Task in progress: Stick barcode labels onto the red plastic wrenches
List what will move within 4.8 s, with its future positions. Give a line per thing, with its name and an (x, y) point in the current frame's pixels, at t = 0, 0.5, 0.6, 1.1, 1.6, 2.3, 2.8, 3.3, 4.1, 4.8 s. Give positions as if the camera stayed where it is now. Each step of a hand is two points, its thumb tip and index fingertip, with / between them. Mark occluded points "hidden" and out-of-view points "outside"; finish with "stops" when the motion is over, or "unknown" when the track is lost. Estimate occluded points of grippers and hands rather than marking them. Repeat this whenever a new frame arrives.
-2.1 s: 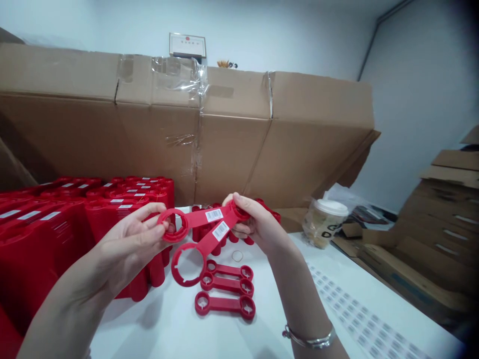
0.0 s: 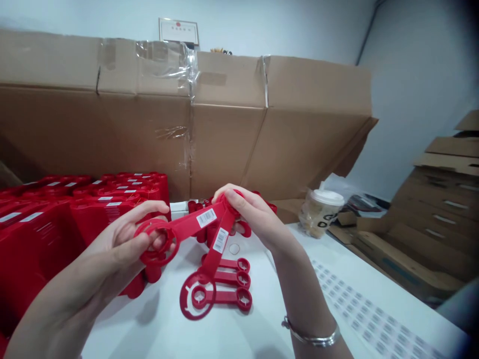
bunch of red plastic wrenches: (207, 231) (207, 233) (208, 235) (206, 218) (207, 206) (210, 211) (207, 222) (196, 231) (209, 201) (206, 221)
left hand: (157, 228)/(168, 206) (170, 243)/(160, 211) (175, 251)/(162, 212) (183, 227)/(168, 196) (198, 236)/(183, 204) (193, 234)/(189, 225) (170, 207)/(173, 215) (165, 199)/(161, 226) (194, 227)/(179, 204) (176, 209)/(176, 207)
right hand: (223, 187)/(218, 208) (222, 189)/(215, 200) (223, 189)/(215, 202) (225, 179)/(221, 193) (231, 175)/(226, 187) (232, 177)/(227, 191) (227, 181)/(222, 196) (214, 195)/(212, 208) (237, 173)/(232, 187) (230, 184)/(226, 196)

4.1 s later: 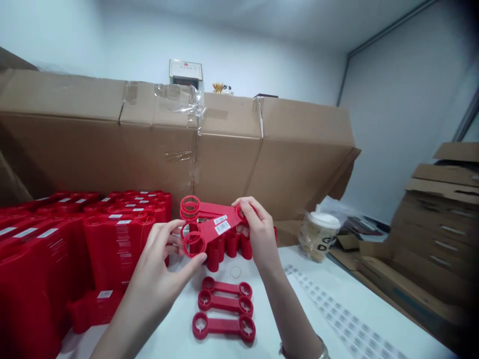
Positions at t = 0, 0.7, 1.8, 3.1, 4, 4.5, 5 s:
bunch of red plastic wrenches: (214, 222) (212, 241) (210, 237) (195, 266) (211, 290) outside outside
partly used barcode label sheet: (305, 311) (305, 311) (305, 311) (305, 311) (305, 311) (305, 311) outside
left hand: (201, 246)/(187, 224) (186, 229)/(184, 227) (198, 234)/(186, 227) (203, 256)/(196, 245) (204, 282)/(198, 278) outside (318, 356)/(302, 341)
right hand: (239, 198)/(235, 210) (234, 207)/(230, 218) (230, 206)/(225, 213) (192, 250)/(195, 246) (223, 259)/(227, 269) outside outside

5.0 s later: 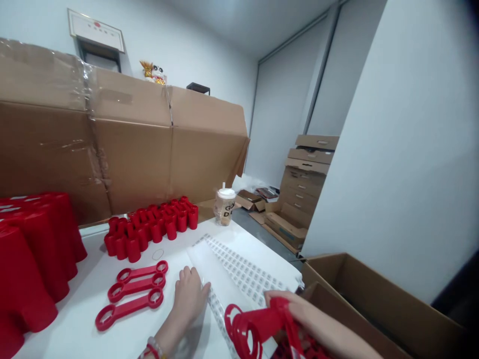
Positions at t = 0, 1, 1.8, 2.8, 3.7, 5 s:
bunch of red plastic wrenches: (266, 324) (225, 295) (95, 251) (107, 249) (116, 234) (106, 251)
partly used barcode label sheet: (219, 285) (174, 302) (80, 248) (80, 260) (103, 235) (80, 253)
left hand: (208, 283)/(201, 278) (181, 273)/(181, 271) (63, 236)/(66, 210) (66, 236)/(81, 216) (82, 234)/(78, 237) (63, 237)/(67, 233)
right hand: (268, 308)/(275, 319) (223, 290)/(227, 297) (124, 233)/(117, 238) (112, 236)/(110, 239) (128, 218)/(122, 221) (107, 231)/(108, 235)

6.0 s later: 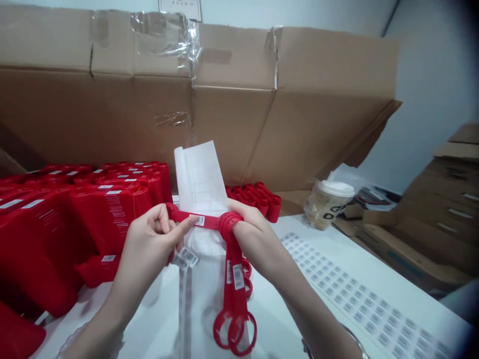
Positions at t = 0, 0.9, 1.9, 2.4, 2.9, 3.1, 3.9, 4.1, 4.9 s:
bunch of red plastic wrenches: (230, 249) (222, 248) (230, 233) (253, 243) (252, 245) (253, 248) (236, 261) stops
partly used barcode label sheet: (204, 247) (198, 243) (207, 233) (228, 234) (209, 238) (204, 242) (193, 259) stops
small barcode label: (198, 220) (193, 223) (207, 223) (238, 241) hidden hidden hidden hidden hidden
small barcode label: (188, 257) (161, 180) hidden hidden hidden hidden (190, 229) stops
small barcode label: hidden hidden hidden hidden hidden hidden (171, 280) (174, 274) (179, 272)
left hand: (198, 212)/(161, 231) (198, 216)/(153, 188) (163, 204)/(172, 213) (179, 238)/(191, 227) (162, 214)/(155, 237) (166, 207)/(165, 226) (191, 223)/(180, 224) (190, 222)/(179, 219) (193, 221)/(183, 221)
right hand: (225, 222)/(223, 225) (220, 221)/(200, 202) (233, 215)/(212, 197) (251, 217)/(230, 199) (242, 219)/(239, 217) (245, 226)/(236, 222) (232, 233)/(221, 237) (230, 234)/(218, 238) (227, 230)/(213, 236)

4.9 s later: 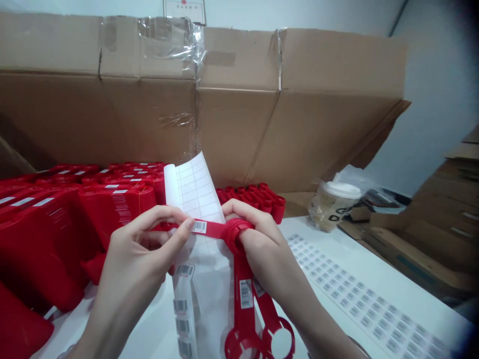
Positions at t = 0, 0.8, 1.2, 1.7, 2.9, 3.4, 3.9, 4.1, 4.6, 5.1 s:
bunch of red plastic wrenches: (239, 261) (230, 254) (229, 254) (235, 254) (255, 231) (249, 229) (259, 235) (251, 238) (242, 257) (243, 259)
partly used barcode label sheet: (201, 256) (200, 258) (196, 252) (201, 249) (220, 246) (222, 243) (231, 243) (223, 241) (203, 245) (205, 249)
small barcode label: (198, 226) (197, 225) (192, 223) (197, 222) (232, 222) (238, 231) hidden hidden hidden hidden
small barcode label: (185, 270) hidden hidden hidden hidden hidden (171, 199) (164, 207) (197, 228) (201, 232)
left hand: (199, 221)/(188, 221) (191, 217)/(163, 214) (188, 215)/(142, 185) (185, 207)/(156, 187) (184, 222)/(177, 238) unknown
right hand: (231, 230)/(218, 235) (227, 231)/(217, 230) (227, 229)/(219, 226) (229, 224)/(221, 225) (246, 214)/(240, 209) (247, 208)/(245, 208) (259, 208)/(253, 209) (254, 212)/(249, 215) (241, 226)/(235, 231) (240, 228)/(234, 232)

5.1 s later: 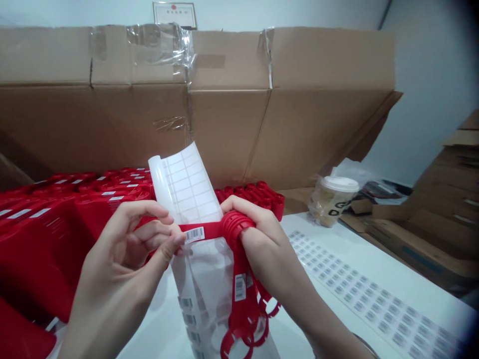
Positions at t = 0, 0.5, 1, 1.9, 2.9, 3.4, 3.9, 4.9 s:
bunch of red plastic wrenches: (238, 259) (237, 258) (238, 260) (226, 260) (244, 233) (242, 230) (242, 243) (232, 265)
partly used barcode label sheet: (200, 251) (199, 251) (198, 251) (197, 249) (222, 241) (219, 237) (214, 240) (201, 257)
small barcode label: (194, 234) (193, 233) (192, 234) (191, 229) (219, 206) (225, 229) hidden hidden
small barcode label: hidden hidden hidden hidden (159, 185) (157, 192) (175, 232) (193, 232)
left hand: (186, 229)/(168, 217) (186, 226)/(169, 219) (185, 225)/(168, 218) (192, 214)/(170, 204) (158, 204)/(155, 194) (167, 212)/(152, 198) (161, 218)/(157, 225) (190, 221)/(182, 240)
right hand: (234, 228)/(227, 233) (232, 227)/(226, 234) (232, 228)/(225, 236) (223, 225)/(220, 233) (253, 207)/(247, 208) (244, 200)/(249, 206) (249, 216)/(245, 221) (230, 226)/(226, 237)

